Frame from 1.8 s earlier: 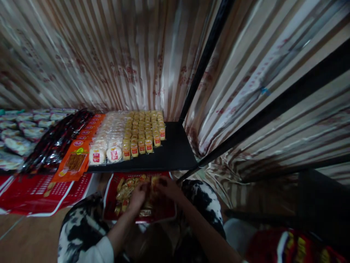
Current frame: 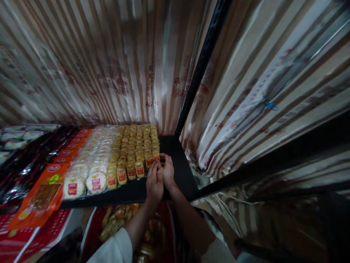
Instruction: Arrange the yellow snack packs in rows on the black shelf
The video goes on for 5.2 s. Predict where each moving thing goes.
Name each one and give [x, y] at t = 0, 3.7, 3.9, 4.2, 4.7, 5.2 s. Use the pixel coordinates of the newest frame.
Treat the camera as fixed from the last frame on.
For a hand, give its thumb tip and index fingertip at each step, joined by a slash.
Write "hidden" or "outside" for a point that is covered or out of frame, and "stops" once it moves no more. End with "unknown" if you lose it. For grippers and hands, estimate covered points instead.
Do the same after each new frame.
yellow snack pack: hidden [145, 230] [149, 220] [152, 207] [159, 182] [150, 165]
left hand: [157, 172]/[158, 162] outside/[154, 256] [145, 248]/[151, 238] [147, 207]/[145, 196] [153, 188]/[151, 177] [151, 185]/[152, 176]
right hand: [158, 160]/[159, 156] [145, 245]/[143, 228] [151, 233]/[150, 214] [154, 218]/[152, 206] [159, 188]/[159, 178] [153, 169]/[152, 161]

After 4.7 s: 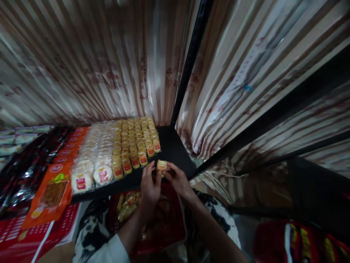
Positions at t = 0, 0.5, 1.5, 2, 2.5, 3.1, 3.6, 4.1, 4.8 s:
yellow snack pack: [162, 167] [151, 154] stops
yellow snack pack: hidden hidden hidden hidden hidden [154, 201] [157, 198] [161, 184] [159, 148]
left hand: [158, 172]/[155, 163] [155, 171]/[154, 163] [150, 175]/[153, 170] [146, 211]/[150, 209] [146, 212]/[145, 212] [147, 220]/[151, 209] [151, 209]/[146, 195] [159, 188]/[160, 172] [163, 162]/[160, 155]
right hand: [163, 172]/[161, 164] [155, 157]/[153, 150] [157, 162]/[157, 157] [152, 215]/[147, 212] [153, 214]/[147, 210] [153, 208]/[153, 205] [164, 204]/[164, 195] [165, 191]/[162, 180] [161, 152]/[161, 146]

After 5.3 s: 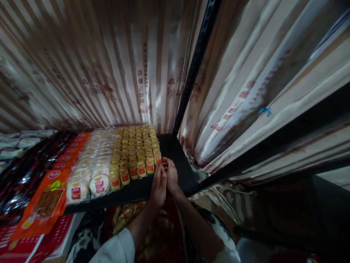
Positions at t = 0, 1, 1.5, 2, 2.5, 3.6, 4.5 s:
yellow snack pack: hidden hidden hidden [159, 204] [170, 142] [158, 133] [157, 132]
right hand: [162, 165]/[161, 159] [160, 220]/[157, 216] [158, 213]/[157, 213] [164, 212]/[160, 204] [173, 144]/[173, 137] [160, 134]/[161, 129] [164, 136]/[163, 132]

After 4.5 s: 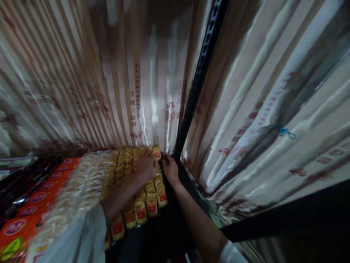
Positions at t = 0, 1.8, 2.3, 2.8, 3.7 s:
yellow snack pack: hidden hidden outside [154, 248] [171, 192]
left hand: [155, 161]/[159, 159] outside outside outside/[152, 250] [179, 205]/[168, 193]
right hand: [164, 160]/[163, 154] [143, 259]/[142, 255] outside outside/[164, 247] [192, 199]/[191, 185]

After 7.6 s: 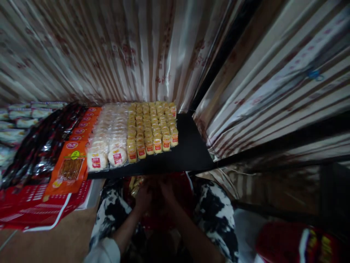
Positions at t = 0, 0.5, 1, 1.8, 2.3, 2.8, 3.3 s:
yellow snack pack: hidden [162, 182] [172, 165] [185, 116] [177, 113] [175, 114] [174, 115]

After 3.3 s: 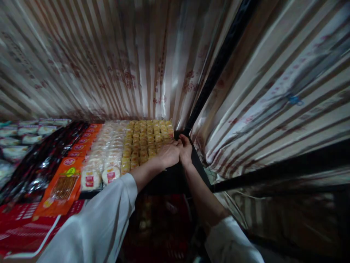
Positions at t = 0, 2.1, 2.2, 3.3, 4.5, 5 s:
yellow snack pack: hidden [148, 209] [149, 209] [182, 140] [173, 135] [172, 134]
left hand: [177, 152]/[183, 145] [140, 220]/[141, 211] [142, 217]/[142, 207] [181, 161]/[183, 153] [179, 145]/[179, 143] [182, 143]/[184, 140]
right hand: [179, 141]/[180, 136] [149, 215]/[148, 208] [149, 217]/[148, 209] [183, 143]/[183, 138] [174, 142]/[172, 135] [175, 143]/[172, 136]

